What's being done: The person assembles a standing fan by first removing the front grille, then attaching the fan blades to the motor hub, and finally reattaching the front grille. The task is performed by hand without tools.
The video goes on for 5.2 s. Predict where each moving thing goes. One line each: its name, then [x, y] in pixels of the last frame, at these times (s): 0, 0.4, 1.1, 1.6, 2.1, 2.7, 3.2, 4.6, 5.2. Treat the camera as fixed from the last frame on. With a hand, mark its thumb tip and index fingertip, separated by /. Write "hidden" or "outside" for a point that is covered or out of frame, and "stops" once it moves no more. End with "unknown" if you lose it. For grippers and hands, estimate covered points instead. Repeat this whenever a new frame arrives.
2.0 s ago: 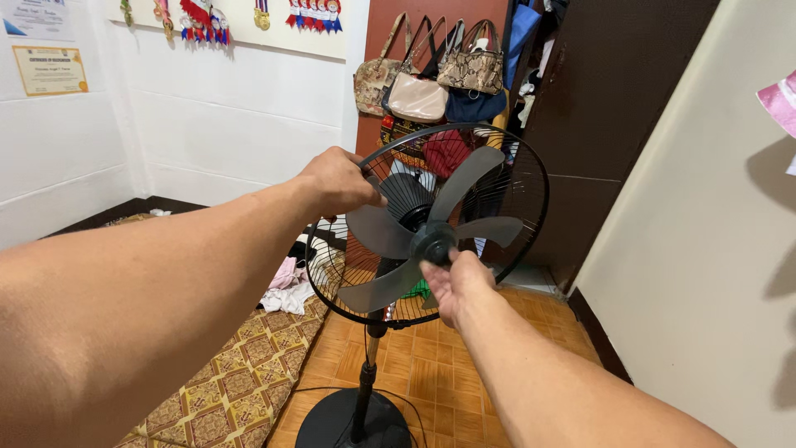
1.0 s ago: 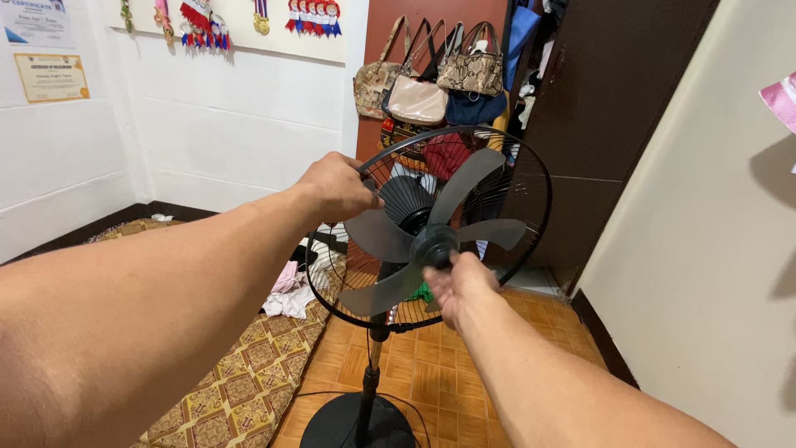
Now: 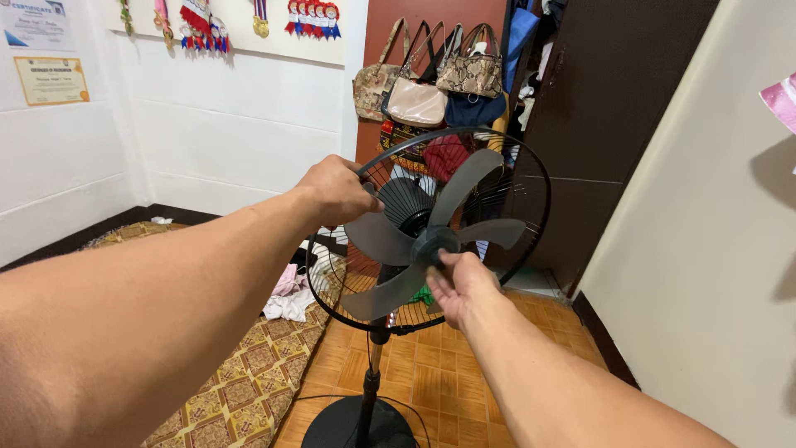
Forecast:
black standing fan with rear grille: [418, 233] [418, 231] [416, 233] [414, 234] [414, 234] [414, 234] [414, 234] [396, 208] [395, 218]
gray five-blade propeller: [434, 245] [434, 245] [431, 245] [428, 245] [433, 248] [421, 243] [423, 242] [392, 212] [392, 212]
dark round blade lock cap: [439, 255] [439, 253] [437, 255] [435, 254] [441, 256] [432, 251] [436, 248] [409, 212] [409, 212]
left hand: [380, 209]/[367, 202] [380, 207]/[367, 201] [378, 209]/[370, 203] [366, 195]/[335, 152] [403, 235]/[382, 276] [353, 260]/[349, 270] [359, 228]/[362, 241] [276, 139]/[288, 181] [329, 114]/[316, 108]
right hand: [451, 252]/[443, 260] [449, 250]/[440, 262] [441, 252]/[443, 254] [447, 249]/[442, 258] [447, 251]/[437, 258] [437, 246]/[426, 255] [421, 248]/[437, 255] [490, 123]/[487, 146] [478, 140]/[490, 123]

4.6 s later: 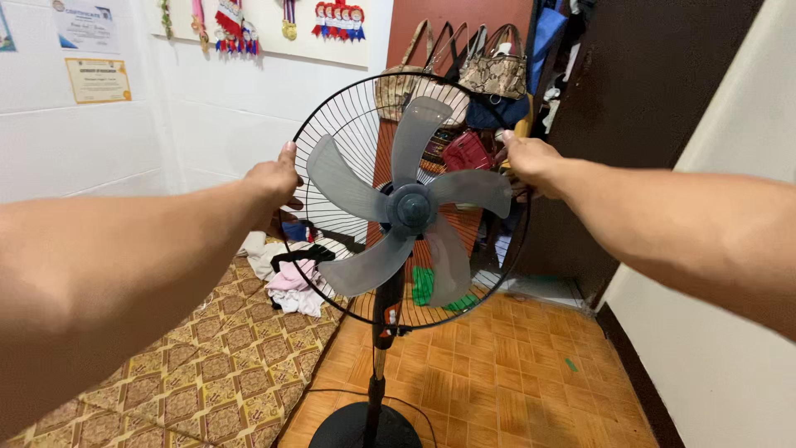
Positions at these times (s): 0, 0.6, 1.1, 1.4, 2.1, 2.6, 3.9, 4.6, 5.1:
black standing fan with rear grille: [405, 214] [404, 225] [401, 220] [401, 221] [400, 215] [396, 221] [334, 218] stops
left hand: [289, 145]/[301, 186] [340, 121]/[329, 115] [341, 128]/[325, 115] [321, 147]/[297, 147] [273, 234]/[268, 226] [271, 241]/[262, 227] outside outside outside
right hand: [504, 130]/[501, 154] [491, 148]/[503, 131] [483, 152]/[510, 138] [482, 157]/[513, 143] [512, 226]/[513, 230] [496, 265]/[513, 248] [275, 447]/[275, 437] outside outside

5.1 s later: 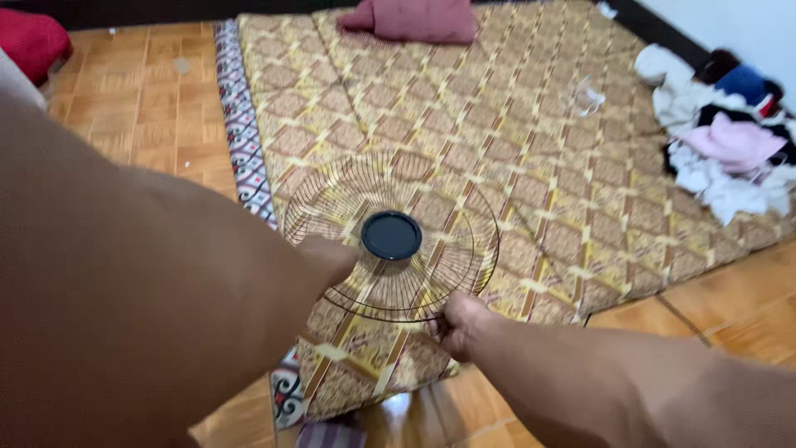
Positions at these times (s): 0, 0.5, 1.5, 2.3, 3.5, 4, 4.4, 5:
front wire grille with Evolve badge: [391, 235] outside hidden hidden hidden hidden hidden hidden
left hand: [367, 267]/[353, 272] [346, 124]/[341, 140] unknown
right hand: [443, 308]/[435, 309] [545, 171]/[539, 165] unknown

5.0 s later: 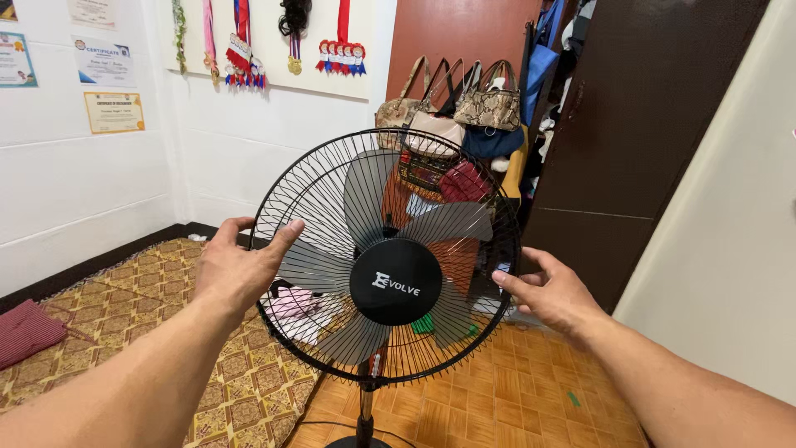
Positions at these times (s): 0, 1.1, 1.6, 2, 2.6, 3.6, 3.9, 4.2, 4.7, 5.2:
left hand: [300, 227]/[246, 226] [306, 225]/[255, 226] [300, 224]/[254, 204] [312, 239]/[251, 203] [321, 237]/[264, 197] stops
right hand: [493, 274]/[521, 254] [491, 272]/[522, 255] [477, 258]/[521, 238] [474, 259]/[518, 235] [478, 264]/[515, 193] [467, 229]/[494, 162] [461, 211]/[485, 170] [463, 213]/[488, 160] [449, 213]/[468, 162] [446, 211]/[445, 146]

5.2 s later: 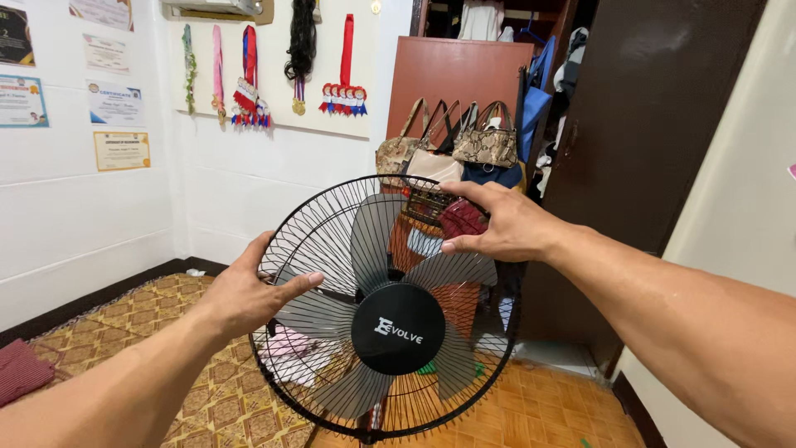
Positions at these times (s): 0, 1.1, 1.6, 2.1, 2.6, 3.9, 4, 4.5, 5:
front wire grille with Evolve badge: [398, 329] [394, 330] [391, 327] [393, 327] [392, 327] [396, 320] [397, 319] [393, 321] [413, 332]
left hand: [320, 279]/[267, 233] [325, 279]/[270, 231] [327, 281]/[273, 243] [324, 277]/[274, 237] [323, 280]/[273, 240] [311, 265]/[275, 237] [312, 266]/[274, 236] [312, 266]/[276, 236] [305, 289]/[253, 286]
right hand: [445, 254]/[443, 189] [438, 254]/[419, 181] [431, 250]/[416, 178] [408, 200]/[418, 186] [426, 206]/[440, 189] [518, 274]/[513, 284] [522, 274]/[514, 285] [511, 317]/[507, 330] [525, 315]/[510, 324]

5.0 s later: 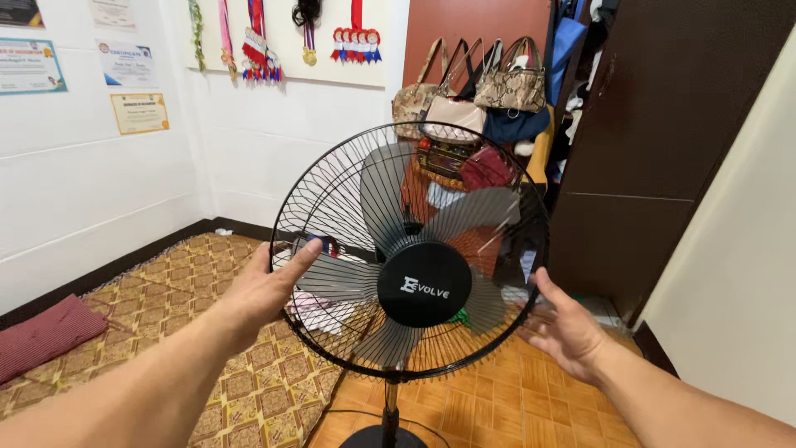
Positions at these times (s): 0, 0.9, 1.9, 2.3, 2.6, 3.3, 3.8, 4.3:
black standing fan with rear grille: [412, 264] [412, 265] [398, 287] stops
front wire grille with Evolve badge: [424, 284] [422, 284] [400, 319] stops
left hand: [318, 245]/[269, 244] [306, 232]/[281, 243] [303, 241]/[298, 251] [205, 192]/[224, 209] [198, 204]/[229, 225] [226, 216]/[250, 243] [167, 223]/[186, 250] [204, 292]/[222, 310]
right hand: [540, 269]/[525, 278] [541, 305]/[525, 301] [559, 308]/[546, 315] [630, 318]/[593, 338] [643, 334]/[600, 355] [593, 326]/[566, 345] [519, 310]/[487, 326] [451, 297]/[431, 323]

